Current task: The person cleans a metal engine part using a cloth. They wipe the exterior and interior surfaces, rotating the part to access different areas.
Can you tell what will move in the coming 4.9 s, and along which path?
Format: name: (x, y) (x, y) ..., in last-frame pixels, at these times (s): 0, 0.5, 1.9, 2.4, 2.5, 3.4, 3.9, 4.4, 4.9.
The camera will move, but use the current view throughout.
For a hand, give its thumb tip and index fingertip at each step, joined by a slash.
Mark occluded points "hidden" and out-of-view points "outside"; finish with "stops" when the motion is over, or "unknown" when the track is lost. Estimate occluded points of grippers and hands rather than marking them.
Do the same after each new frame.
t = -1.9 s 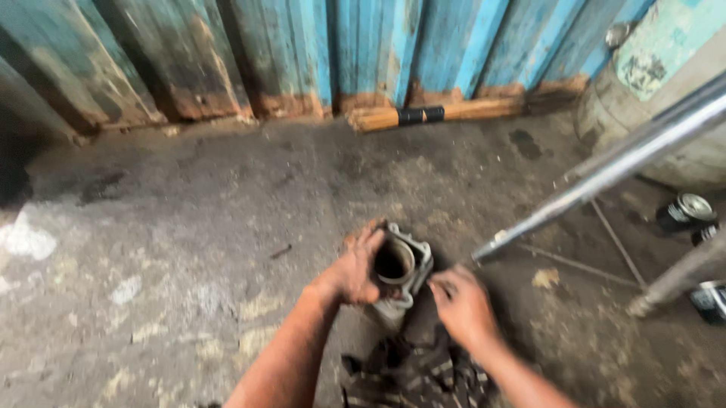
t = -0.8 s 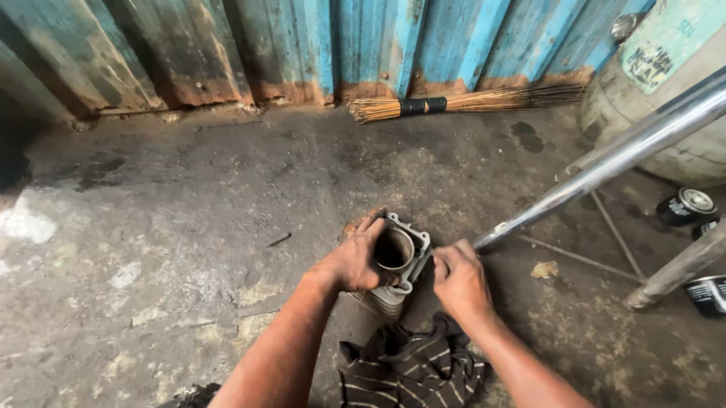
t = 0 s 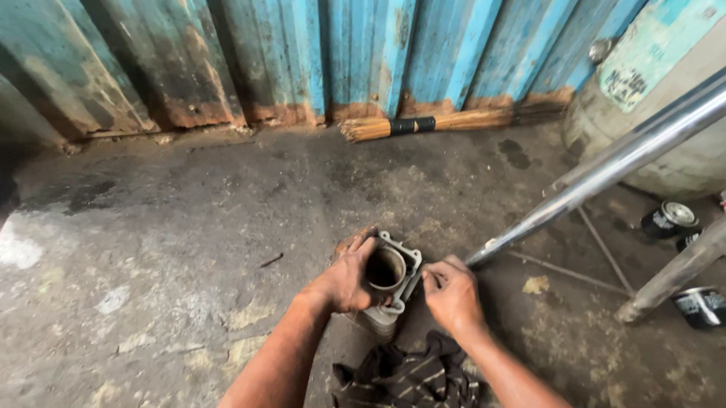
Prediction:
dark striped cloth: (406, 376) (406, 376) (406, 376) (405, 388) (416, 374) (418, 345) (437, 346) (456, 322) (438, 330)
right hand: (425, 275)/(427, 273) (421, 290)/(420, 291) (410, 314)/(408, 310) (421, 368)/(415, 349) (434, 337)/(429, 328) (449, 304)/(451, 307) (387, 337)/(404, 322) (426, 277)/(433, 262) (443, 266)/(442, 266)

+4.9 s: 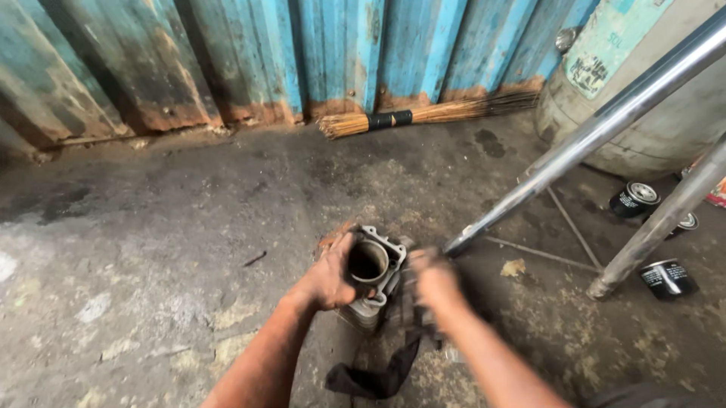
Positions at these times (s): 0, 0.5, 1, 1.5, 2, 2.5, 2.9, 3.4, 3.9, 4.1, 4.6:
dark striped cloth: (411, 317) (411, 354) (400, 297) stops
small brown scraping stick: hidden hidden (420, 274) (414, 279) (408, 284) (402, 288) (405, 265) (421, 264) stops
left hand: (372, 293)/(363, 235) (368, 296)/(358, 235) (368, 315)/(360, 228) (369, 311)/(356, 228) (367, 311)/(355, 231) (366, 314)/(356, 229) (363, 264)/(357, 232) (358, 262)/(358, 232) stops
right hand: (420, 258)/(420, 258) (426, 352)/(431, 351) (414, 276)/(414, 268) (389, 279)/(390, 277) (399, 270)/(402, 270) (401, 283)/(404, 283) (402, 269)/(405, 270) (425, 262)/(424, 255) (399, 249)/(403, 247) (427, 285)/(429, 283) (425, 264)/(427, 255)

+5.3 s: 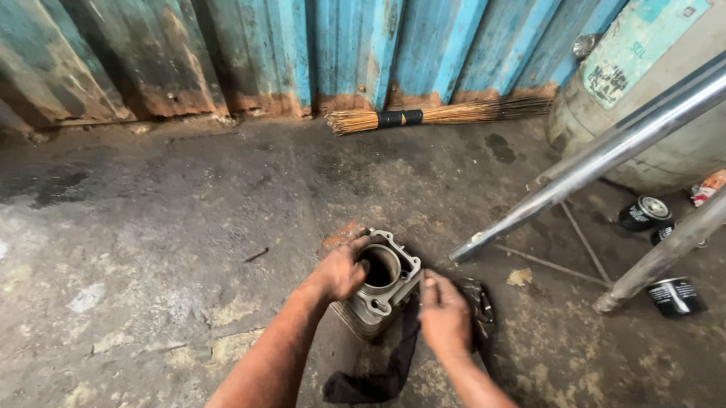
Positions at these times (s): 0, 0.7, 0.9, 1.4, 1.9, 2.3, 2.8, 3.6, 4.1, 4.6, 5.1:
metal engine cylinder block: (380, 282) (377, 283) (375, 293) (380, 292) (377, 290) (367, 286) (368, 282) (373, 285) (363, 285) (367, 282) (368, 280)
dark striped cloth: (463, 315) (463, 315) (463, 315) (463, 315) (463, 315) (463, 315) (463, 315) (463, 315) (465, 326) (474, 296) (471, 286)
small brown scraping stick: (423, 283) (421, 287) (420, 289) (419, 292) (419, 278) (409, 277) hidden hidden (432, 374) stops
left hand: (360, 267)/(373, 240) (359, 266)/(372, 240) (357, 272)/(377, 253) (406, 329)/(388, 241) (373, 323)/(408, 228) (386, 304)/(370, 234) (375, 291)/(369, 238) (378, 288)/(368, 249) (379, 293)/(364, 232) (376, 305)/(364, 233) (380, 302)/(364, 234)
right hand: (429, 286)/(426, 280) (424, 266)/(422, 260) (423, 280)/(419, 274) (418, 304)/(415, 296) (425, 283)/(420, 275) (407, 280)/(409, 274) (409, 274)/(413, 271) (411, 289)/(411, 287) (439, 324)/(427, 320) (491, 255)/(485, 245) (411, 294)/(418, 277)

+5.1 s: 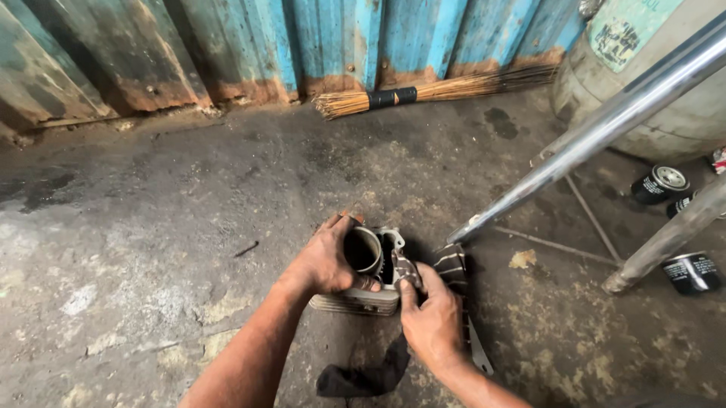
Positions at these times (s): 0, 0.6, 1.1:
dark striped cloth: (437, 283) (442, 288) (437, 304)
right hand: (404, 283)/(412, 265) (411, 255)/(421, 238) (417, 259)/(422, 247)

